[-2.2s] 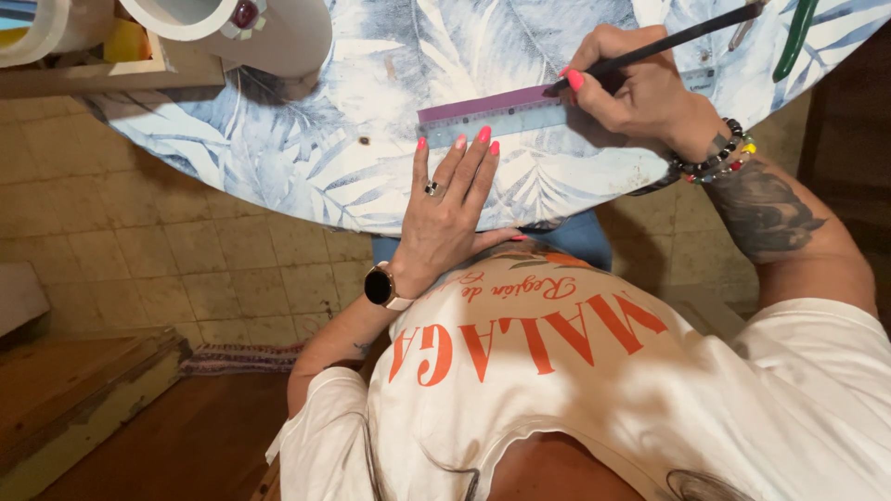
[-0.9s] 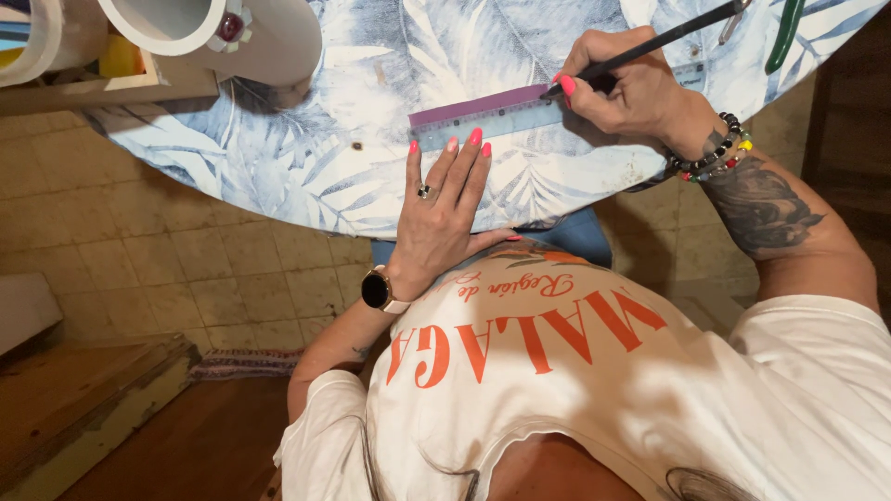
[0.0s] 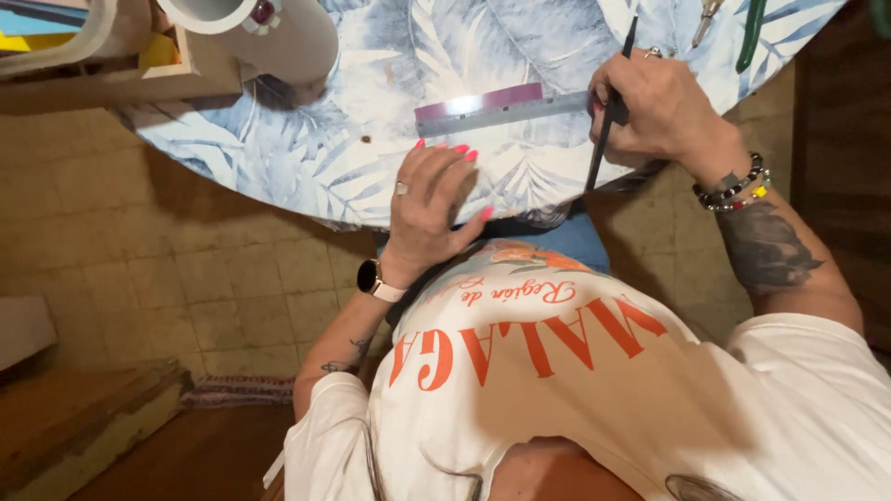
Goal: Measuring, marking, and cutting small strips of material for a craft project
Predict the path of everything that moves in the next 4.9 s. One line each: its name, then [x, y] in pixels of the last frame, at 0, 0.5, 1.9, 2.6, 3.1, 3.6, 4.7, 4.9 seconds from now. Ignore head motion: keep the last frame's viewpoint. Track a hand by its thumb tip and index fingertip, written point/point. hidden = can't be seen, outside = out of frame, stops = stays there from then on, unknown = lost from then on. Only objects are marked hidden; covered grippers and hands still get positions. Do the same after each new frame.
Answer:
clear blue ruler: [560, 104] [700, 18] [545, 72] stops
black marker pen: [611, 104] [775, 80] [612, 87] [655, 38] [594, 29] [585, 37] stops
left hand: [490, 204]/[471, 162] [486, 126]/[446, 106] [439, 60]/[474, 56] [446, 61]/[480, 54] stops
right hand: [608, 108]/[609, 92] [744, 65]/[793, 47] [574, 94]/[602, 72] outside [536, 30]/[536, 40] [531, 37]/[530, 47] stops

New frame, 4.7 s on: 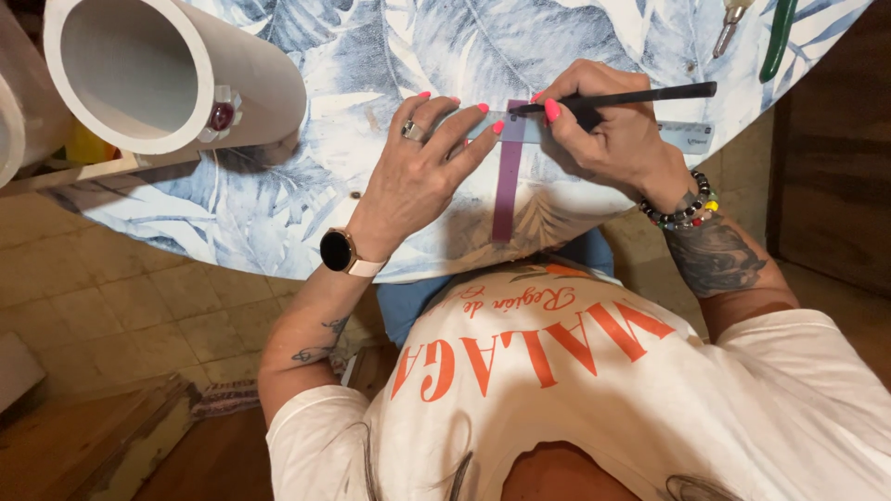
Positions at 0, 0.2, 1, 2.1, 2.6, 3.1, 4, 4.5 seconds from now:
clear blue ruler: [568, 131] [568, 131] [568, 131] [563, 162] [562, 149] stops
black marker pen: [613, 99] [612, 99] [622, 101] [684, 91] [671, 92] [656, 96] [628, 108] [613, 124]
left hand: [455, 132]/[490, 128] [457, 133]/[492, 128] [459, 135]/[492, 128] [448, 147]/[498, 153] [448, 148]/[492, 148] stops
right hand: [551, 100]/[546, 104] [552, 100]/[548, 102] [559, 104]/[554, 106] [612, 86]/[603, 92] [599, 91]/[593, 96] [585, 99]/[578, 103] [561, 110]/[553, 114] [551, 124]/[543, 124]

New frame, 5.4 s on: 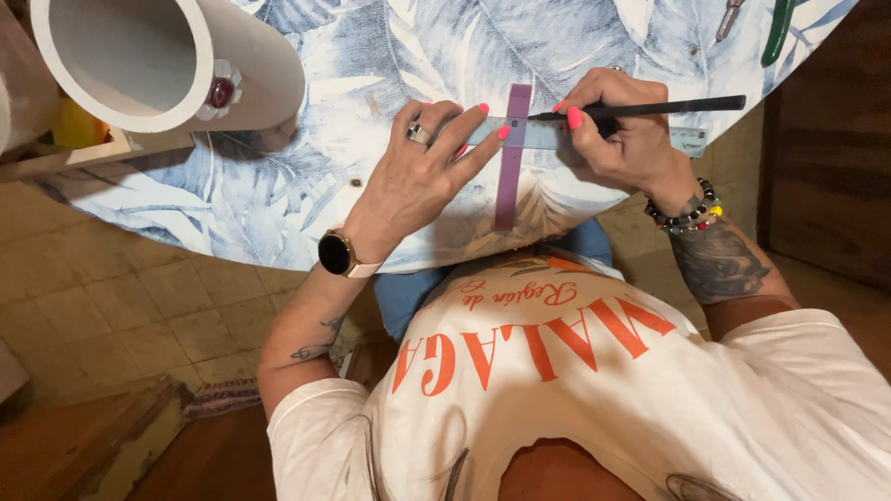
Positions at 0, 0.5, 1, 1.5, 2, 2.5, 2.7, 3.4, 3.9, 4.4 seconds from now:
clear blue ruler: [561, 135] [563, 145] [563, 154] [559, 148] [554, 153] [553, 154] [553, 154] [553, 154] [557, 171] [553, 171]
black marker pen: [636, 110] [680, 101] [674, 117] [668, 117] [647, 121] [614, 134] [610, 137] [632, 139] [677, 127] [665, 128]
left hand: [454, 134]/[497, 129] [450, 149]/[501, 146] [448, 151]/[498, 152] [447, 147]/[493, 148] [446, 153]/[490, 152] [448, 153]/[491, 152] [447, 152]/[491, 151] [447, 152]/[493, 154] [446, 170]/[490, 172] [451, 169]/[490, 172]
right hand: [571, 108]/[564, 111] [613, 97]/[605, 99] [609, 111]/[599, 114] [601, 109]/[592, 113] [582, 117]/[575, 120] [551, 128]/[546, 132] [548, 130]/[543, 132] [572, 130]/[567, 134] [610, 116]/[601, 120] [596, 122]/[589, 125]

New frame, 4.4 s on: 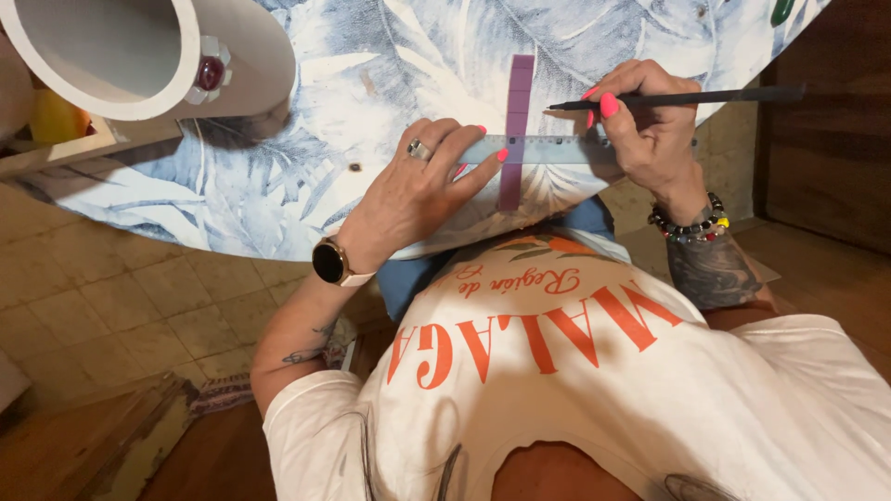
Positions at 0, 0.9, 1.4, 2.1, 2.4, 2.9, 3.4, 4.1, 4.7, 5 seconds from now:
clear blue ruler: [560, 149] [557, 150] [557, 150] [551, 177] [550, 174] [549, 174] [548, 173] [548, 173] [548, 189] [546, 193]
black marker pen: [675, 99] [614, 131] [631, 139] [663, 135] [652, 139] [645, 140] [614, 151] [608, 160] [669, 152] [660, 156]
left hand: [454, 152]/[495, 153] [456, 156]/[494, 156] [457, 157]/[496, 156] [450, 185]/[485, 180] [450, 185]/[485, 179] [443, 179]/[486, 178] [450, 179]/[489, 178] [449, 178]/[489, 177] [447, 194]/[482, 193] [447, 197]/[481, 197]
right hand: [604, 95]/[595, 99] [551, 125]/[545, 130] [567, 133]/[562, 134] [594, 128]/[589, 134] [585, 133]/[578, 136] [578, 136]/[571, 136] [550, 150]/[545, 150] [547, 153]/[541, 156] [601, 146]/[595, 150] [591, 151]/[585, 155]

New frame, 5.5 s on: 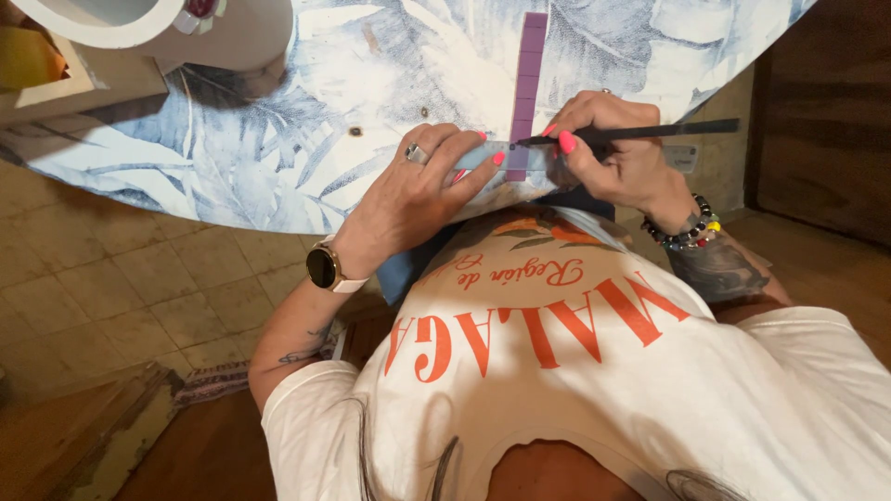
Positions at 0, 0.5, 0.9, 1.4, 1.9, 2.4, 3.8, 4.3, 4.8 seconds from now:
clear blue ruler: [557, 156] [557, 156] [557, 156] [559, 174] [558, 175] [556, 175] [556, 175] [561, 185] [605, 78]
black marker pen: [628, 134] [620, 138] [664, 126] [689, 121] [685, 123] [645, 144] [616, 160] [659, 154] [738, 109]
left hand: [459, 162]/[492, 159] [459, 162]/[493, 160] [454, 161]/[494, 161] [465, 182]/[492, 177] [466, 186]/[493, 177] [467, 185]/[492, 178] [462, 182]/[499, 178] [472, 189]/[496, 185] [553, 211]/[512, 156]
right hand: [562, 131]/[553, 134] [556, 134]/[549, 139] [593, 127]/[583, 136] [615, 117]/[609, 123] [611, 118]/[607, 122] [576, 145]/[567, 148] [549, 159]/[547, 165] [630, 148]/[604, 137] [683, 109]/[718, 80]

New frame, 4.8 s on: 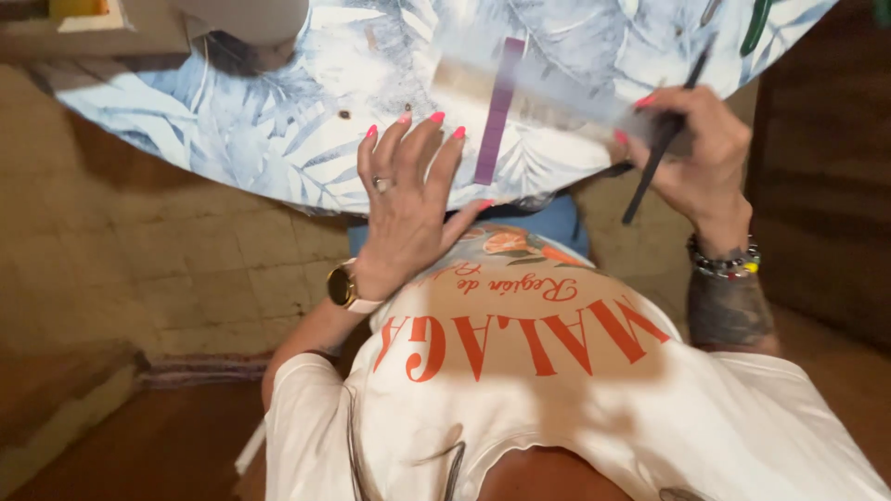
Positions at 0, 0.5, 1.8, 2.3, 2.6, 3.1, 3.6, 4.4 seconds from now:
clear blue ruler: [557, 92] outside hidden hidden hidden hidden hidden hidden
black marker pen: [667, 131] [689, 112] hidden hidden hidden [600, 21] [614, 94] [637, 105]
black pen cap: hidden hidden hidden hidden hidden [508, 123] [529, 169] [481, 160]
left hand: [494, 197]/[459, 138] [405, 136]/[380, 84] [381, 111]/[394, 91] [382, 111]/[397, 92] [389, 118]/[395, 90] [504, 141]/[504, 175] [519, 174]/[514, 212] [488, 160]/[499, 159]
right hand: [622, 127]/[650, 102] [652, 86]/[685, 73] unknown

